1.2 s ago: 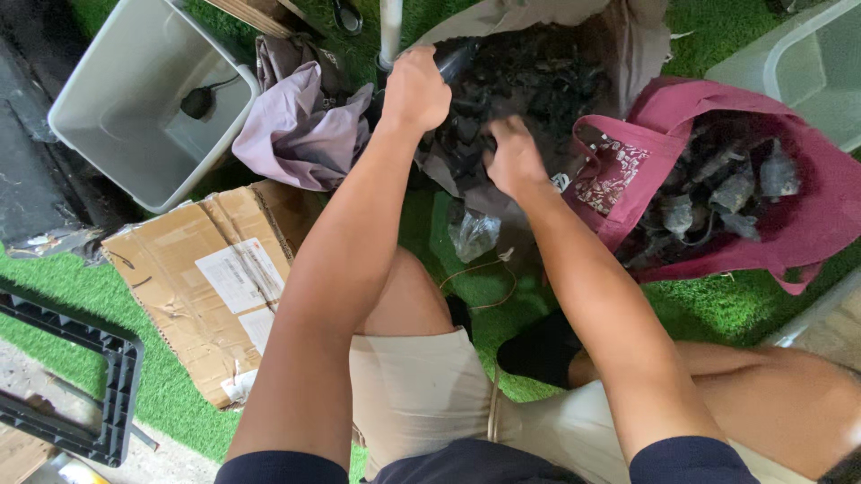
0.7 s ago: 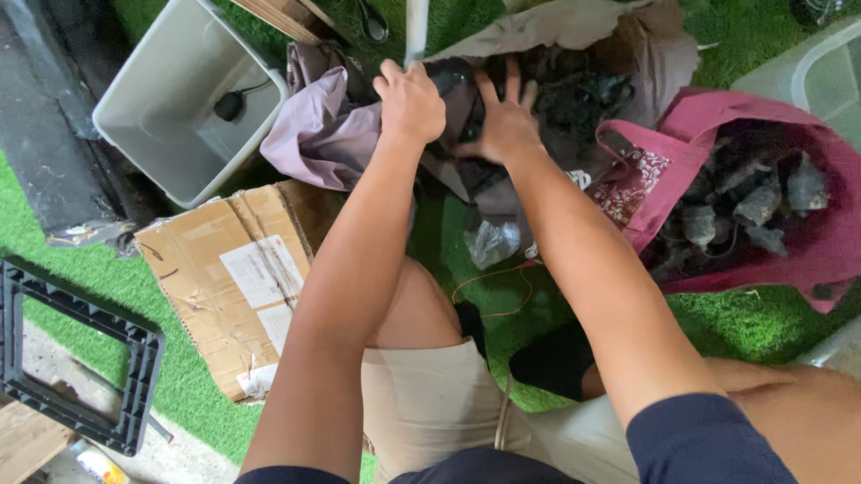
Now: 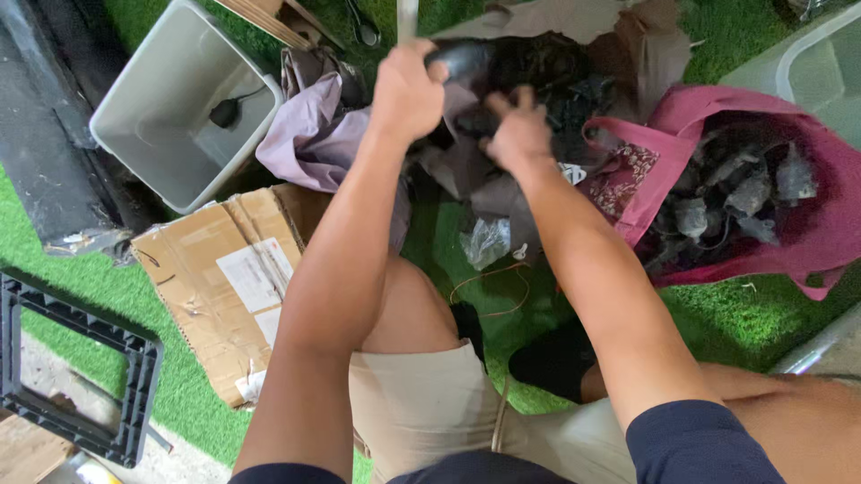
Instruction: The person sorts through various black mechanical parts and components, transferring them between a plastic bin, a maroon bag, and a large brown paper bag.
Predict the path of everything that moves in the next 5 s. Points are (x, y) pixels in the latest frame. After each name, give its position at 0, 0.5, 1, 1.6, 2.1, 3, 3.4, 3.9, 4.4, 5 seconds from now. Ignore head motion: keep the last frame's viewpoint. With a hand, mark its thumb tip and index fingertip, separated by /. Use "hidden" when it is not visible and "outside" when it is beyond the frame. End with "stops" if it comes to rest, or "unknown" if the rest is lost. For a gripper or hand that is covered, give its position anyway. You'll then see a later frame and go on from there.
maroon tote bag: (727, 186) (727, 186) (727, 186) (727, 186) (727, 186) (727, 186) (727, 186) (727, 186) (706, 202) (735, 188)
large brown bag: (545, 101) (564, 115) (594, 124) (556, 89) (541, 78) (538, 81) (532, 103) (584, 98) (584, 98) (518, 99)
black remote with keypad: (457, 60) (511, 102) (559, 138) (490, 153) (468, 117) (485, 74) (489, 87) (503, 90) (517, 93) (517, 93)
handful of black plastic parts: (495, 118) (620, 147) (806, 228) hidden hidden hidden hidden hidden hidden hidden
handful of black plastic parts: hidden hidden hidden hidden (553, 91) (534, 119) (711, 145) (806, 206) (778, 218) hidden
left hand: (444, 67)/(436, 47) (456, 48)/(453, 28) (566, 107)/(567, 88) (477, 145)/(481, 132) (444, 118)/(443, 102) (462, 85)/(454, 61) (467, 97)/(466, 76) (595, 114)/(575, 102) (668, 154)/(643, 162) (511, 121)/(508, 106)
right hand: (483, 153)/(486, 101) (605, 160)/(637, 121) (781, 253)/(836, 198) (541, 95)/(576, 39) (524, 107)/(541, 47) (527, 131)/(515, 91) (667, 175)/(723, 90) (765, 222)/(804, 163) (853, 218)/outside (527, 127)/(563, 82)

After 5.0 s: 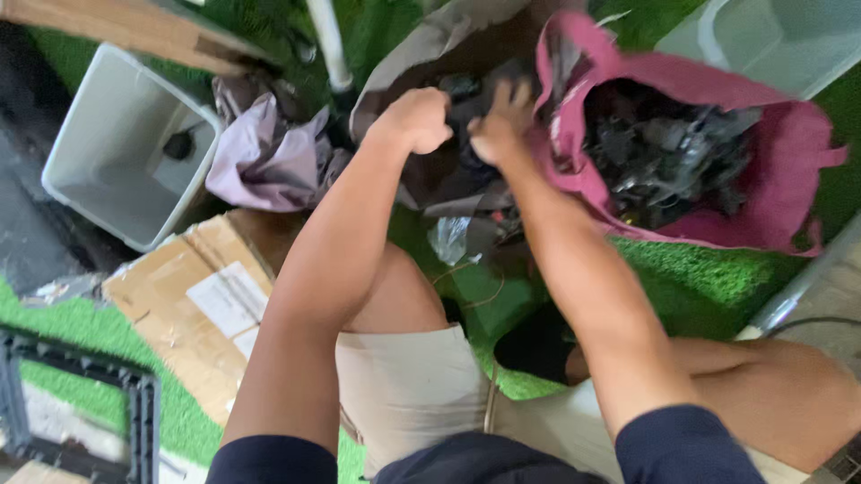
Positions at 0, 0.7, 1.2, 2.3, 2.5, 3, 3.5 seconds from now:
maroon tote bag: (686, 151) (686, 151) (686, 151) (686, 162) (673, 149) (721, 168) (710, 166)
large brown bag: (451, 108) (433, 120) (464, 122) (516, 103) stops
handful of black plastic parts: (474, 151) (460, 175) (557, 173) hidden hidden hidden hidden
left hand: (452, 129)/(448, 115) (443, 153)/(452, 128) (455, 151)/(441, 151) (609, 173)/(621, 130) (577, 182)/(567, 148) (632, 152)/(623, 79) (575, 115)/(578, 105)
right hand: (472, 130)/(497, 82) (453, 199)/(459, 162) (540, 177)/(546, 147) (792, 183)/(860, 150) (780, 205)/(795, 189) (790, 190)/(820, 168) (774, 192)/(779, 175)

